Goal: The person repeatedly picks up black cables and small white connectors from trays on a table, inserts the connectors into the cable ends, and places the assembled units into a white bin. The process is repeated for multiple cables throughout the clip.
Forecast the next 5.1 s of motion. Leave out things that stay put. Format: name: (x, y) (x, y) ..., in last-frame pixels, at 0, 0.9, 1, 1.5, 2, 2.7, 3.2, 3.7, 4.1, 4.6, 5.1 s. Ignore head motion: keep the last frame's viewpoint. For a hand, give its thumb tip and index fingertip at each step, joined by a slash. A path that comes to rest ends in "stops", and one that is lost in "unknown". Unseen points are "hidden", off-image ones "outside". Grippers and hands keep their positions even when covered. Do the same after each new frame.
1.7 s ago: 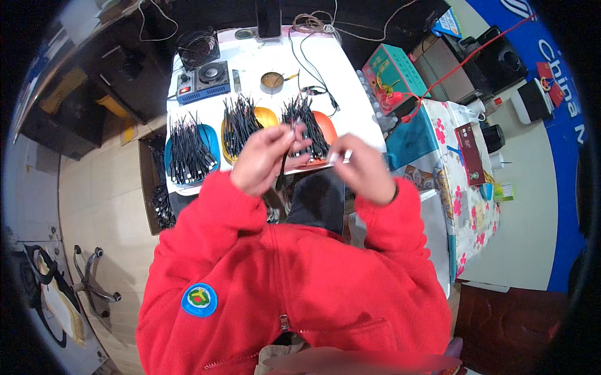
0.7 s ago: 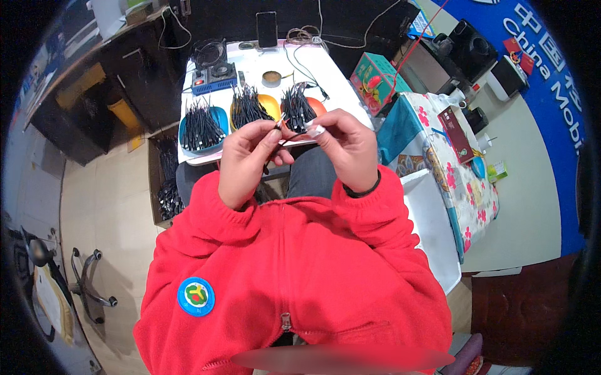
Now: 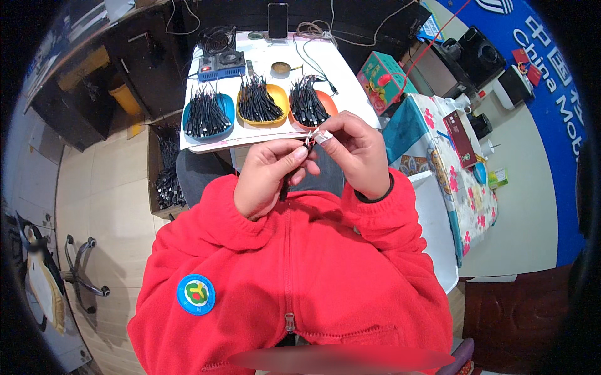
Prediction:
bunch of black cables: (289, 173) (305, 167) (305, 168) (307, 170) (306, 168) (293, 170) (299, 175) (289, 178) (304, 177) (300, 182) (299, 185)
left hand: (303, 149)/(313, 153) (308, 163)/(316, 170) (310, 163)/(318, 169) (312, 169)/(319, 173) (312, 163)/(318, 165) (300, 167)/(302, 177) (305, 173)/(307, 182) (304, 176)/(305, 174) (307, 182)/(308, 176) (310, 183)/(312, 181) (303, 184)/(308, 189)
right hand: (321, 138)/(321, 132) (322, 151)/(315, 146) (324, 152)/(317, 148) (325, 155)/(316, 147) (318, 155)/(316, 143) (347, 142)/(348, 145) (328, 175)/(324, 164) (329, 175)/(329, 162) (323, 177)/(321, 169) (330, 183)/(327, 170) (319, 190)/(320, 174)

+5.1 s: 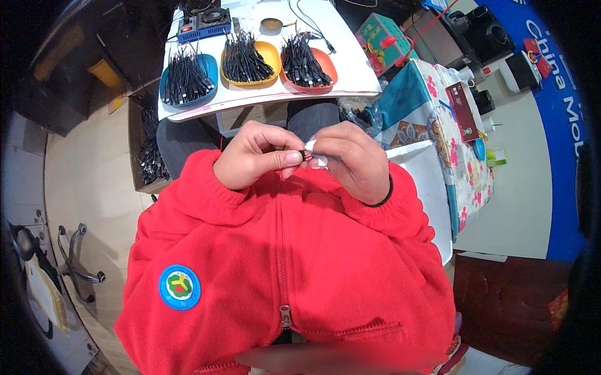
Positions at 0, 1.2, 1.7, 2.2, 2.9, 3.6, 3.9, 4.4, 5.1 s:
bunch of black cables: (295, 157) (283, 157) (292, 159) (283, 178) (267, 120) (265, 55) (274, 54) (279, 51) (212, 106)
left hand: (299, 156)/(305, 161) (297, 160)/(302, 156) (301, 159)/(309, 154) (292, 153)/(304, 150) (285, 116)/(293, 108) (263, 59)/(271, 42) (266, 63)/(277, 42) (276, 49)/(284, 37) (267, 28)/(267, 28)
right hand: (318, 162)/(320, 145) (321, 156)/(314, 152) (322, 161)/(320, 152) (320, 151)/(320, 146) (308, 118)/(309, 101) (296, 58)/(299, 45) (293, 54)/(296, 47) (296, 57)/(294, 52) (285, 79)/(279, 79)

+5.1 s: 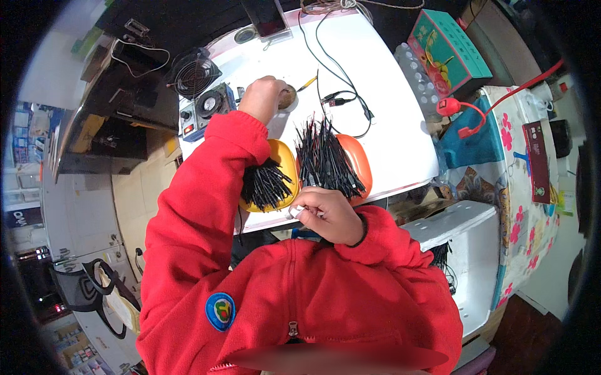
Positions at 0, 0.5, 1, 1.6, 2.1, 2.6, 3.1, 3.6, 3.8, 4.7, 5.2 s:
bunch of black cables: (241, 217) (239, 220) (237, 197) (234, 202) (232, 197) (228, 201) (261, 276) (493, 320) (460, 266) hidden hidden
left hand: (281, 93)/(283, 91) (285, 92)/(283, 91) (237, 97)/(237, 89) (200, 107)/(200, 101) (200, 103)/(204, 100) (201, 106)/(201, 102) (244, 280)/(247, 257) (250, 228)/(254, 206) (234, 228)/(238, 214) (211, 170)/(207, 175) (178, 183)/(177, 179)
right hand: (298, 213)/(294, 209) (296, 217)/(293, 211) (297, 224)/(295, 219) (290, 231)/(289, 230) (289, 231)/(289, 229) (289, 237)/(288, 233) (266, 284)/(254, 260) (487, 327)/(486, 317) (459, 274)/(457, 279) (290, 177)/(298, 174) (277, 156)/(286, 154)

